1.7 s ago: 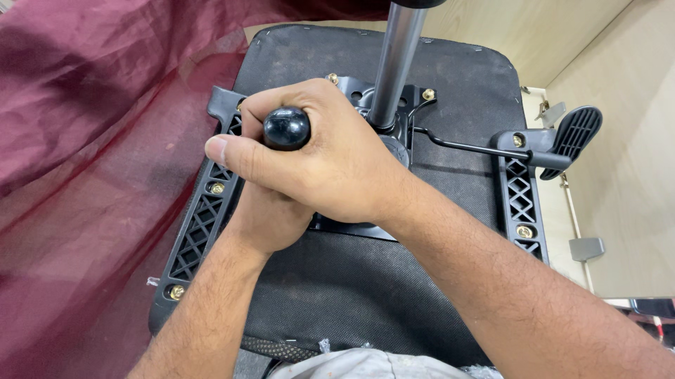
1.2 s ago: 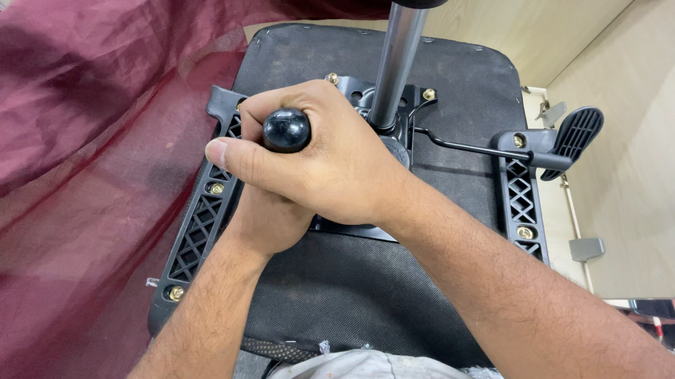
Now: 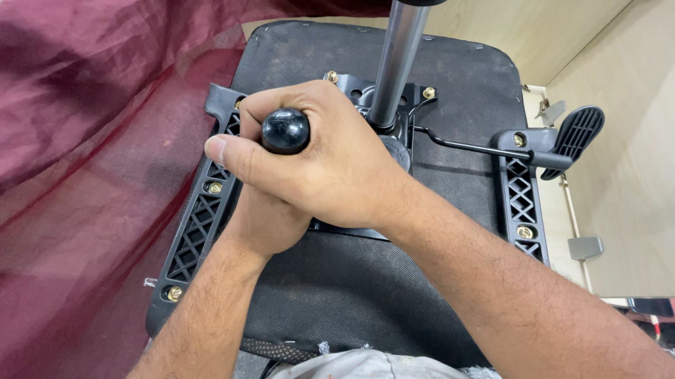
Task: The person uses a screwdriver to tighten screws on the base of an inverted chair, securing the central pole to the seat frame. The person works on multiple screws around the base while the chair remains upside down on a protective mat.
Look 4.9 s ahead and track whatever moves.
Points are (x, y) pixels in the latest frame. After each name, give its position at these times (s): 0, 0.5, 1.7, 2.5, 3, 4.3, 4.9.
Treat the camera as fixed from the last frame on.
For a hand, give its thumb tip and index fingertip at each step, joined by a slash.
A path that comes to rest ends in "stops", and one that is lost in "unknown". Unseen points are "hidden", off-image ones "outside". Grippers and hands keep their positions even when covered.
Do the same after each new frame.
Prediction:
black-handled screwdriver: (285, 132) (278, 138) (283, 130) (277, 125) (284, 129) (274, 123) (252, 131)
left hand: (328, 162)/(330, 158) (333, 173)/(336, 151) (332, 169)/(340, 147) (335, 170)/(340, 149) (332, 165)/(333, 155) (332, 177)/(331, 135) (316, 167)/(312, 129)
right hand: (221, 157)/(267, 171) (211, 145)/(255, 173) (217, 129)/(253, 158) (185, 123)/(257, 163) (192, 152)/(269, 170) (171, 150)/(268, 161) (163, 160)/(235, 177)

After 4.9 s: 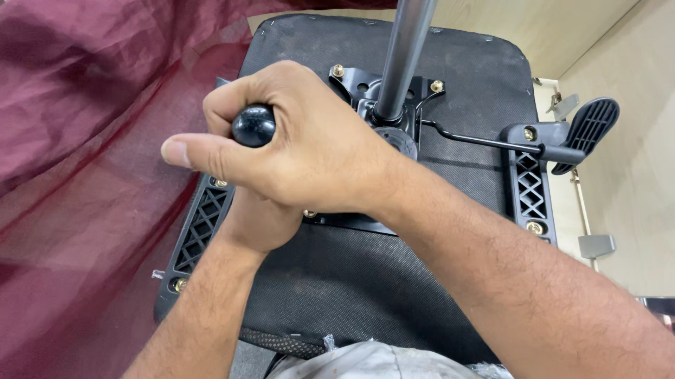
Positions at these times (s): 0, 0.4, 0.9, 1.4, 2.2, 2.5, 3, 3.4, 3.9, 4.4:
black-handled screwdriver: (253, 126) (259, 131) (255, 120) (255, 145) (263, 128) (266, 128) (267, 131) (261, 135) (261, 132) (262, 129)
left hand: (319, 162)/(315, 124) (324, 167)/(339, 136) (329, 170)/(324, 171) (311, 168)/(315, 171) (327, 159)/(322, 145) (332, 165)/(325, 148) (327, 163)/(332, 133) (324, 168)/(337, 142) (326, 167)/(333, 157) (323, 168)/(334, 146)
right hand: (162, 157)/(236, 174) (178, 130)/(235, 160) (168, 163)/(176, 78) outside (192, 184)/(268, 167) (197, 191)/(249, 170) (201, 160)/(253, 172) (196, 150)/(259, 165) stops

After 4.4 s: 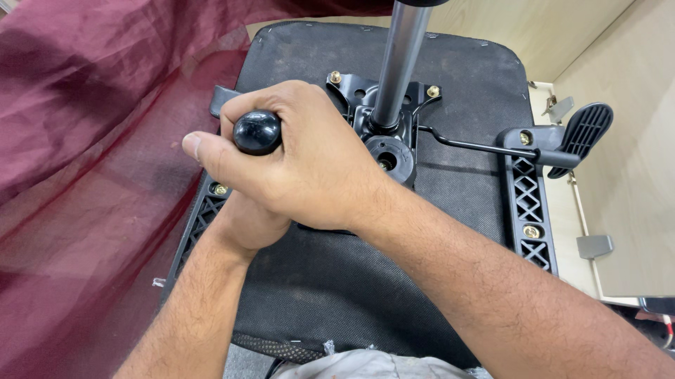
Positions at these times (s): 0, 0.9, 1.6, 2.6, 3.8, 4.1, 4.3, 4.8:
black-handled screwdriver: (257, 134) (258, 131) (275, 125) (292, 117) (291, 121) (292, 123) (294, 120) (298, 117)
left hand: (319, 171)/(330, 149) (324, 185)/(327, 150) (223, 136)/(295, 132) (249, 93)/(282, 101) (252, 79)/(272, 92) outside/(169, 46) outside/(103, 39) (114, 96)/(223, 59)
right hand: (191, 151)/(253, 169) (192, 152)/(253, 172) (181, 163)/(192, 126) (198, 150)/(187, 106) (207, 154)/(193, 116) (191, 147)/(191, 120) (196, 143)/(199, 122) (202, 142)/(197, 116)

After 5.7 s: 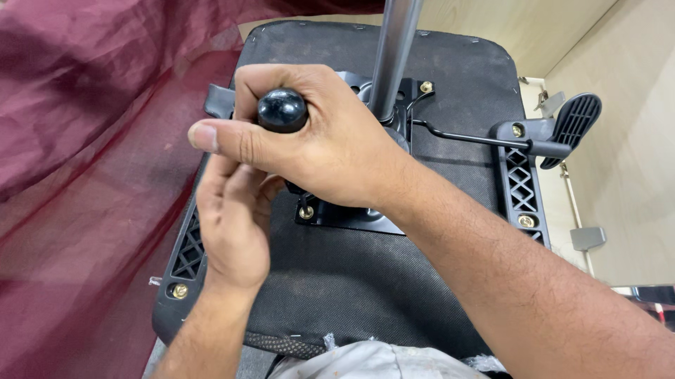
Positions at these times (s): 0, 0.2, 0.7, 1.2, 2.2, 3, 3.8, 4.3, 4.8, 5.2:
black-handled screwdriver: (283, 113) (266, 126) (259, 147) (257, 100) (262, 112) (269, 129) (268, 140) (271, 133) (248, 160) (242, 110)
left hand: (253, 161)/(267, 131) (327, 203)/(301, 157) (323, 158)/(291, 126) (310, 137)/(300, 135) (312, 139)/(315, 159) (317, 149)/(322, 172) (328, 166)/(313, 135) (328, 143)/(304, 125) (308, 151)/(288, 145) (307, 128)/(292, 134)
right hand: (198, 140)/(262, 150) (170, 153)/(238, 157) (181, 219)/(227, 186) (181, 116)/(227, 120) (194, 138)/(235, 135) (266, 160)/(227, 107) (209, 202)/(232, 200) (216, 155)/(235, 173) (170, 209)/(215, 177) (211, 133)/(192, 119)

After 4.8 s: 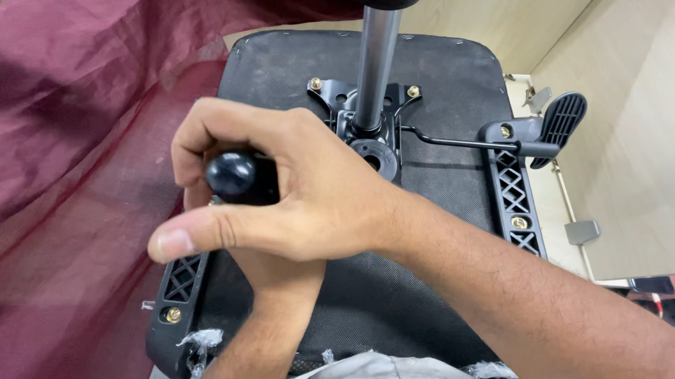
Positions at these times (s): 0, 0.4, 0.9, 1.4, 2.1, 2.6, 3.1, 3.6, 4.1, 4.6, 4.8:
black-handled screwdriver: (243, 179) (236, 129) (243, 122) (251, 126) (259, 142) (235, 167) (231, 126) (246, 146) (171, 62) (292, 42) (294, 37)
left hand: (302, 166)/(282, 161) (300, 143)/(286, 150) (300, 148)/(292, 139) (309, 151)/(301, 153) (308, 142)/(302, 158) (289, 141)/(288, 143) (290, 138)/(296, 157) (298, 153)/(287, 171) (196, 20)/(201, 52) outside outside
right hand: (165, 234)/(210, 198) (205, 157)/(186, 142) (215, 144)/(194, 101) (228, 150)/(211, 120) (241, 175)/(212, 146) (239, 162)/(205, 131) (235, 150)/(209, 106) (310, 106)/(257, 77) (425, 28)/(374, 42) (415, 28)/(435, 8) (361, 71)/(411, 6)

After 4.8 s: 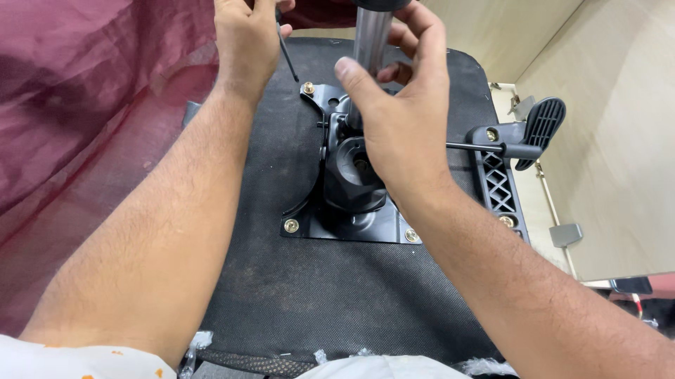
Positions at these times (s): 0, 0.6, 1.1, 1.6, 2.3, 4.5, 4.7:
black-handled screwdriver: (281, 38) (271, 39) (268, 36) (268, 31) (289, 35) (305, 16) (301, 16)
left hand: outside outside outside outside/(258, 4) outside (317, 6)/(311, 4) (310, 7)/(307, 1)
right hand: (344, 68)/(389, 5) (340, 103)/(364, 36) (337, 104)/(363, 36) stops

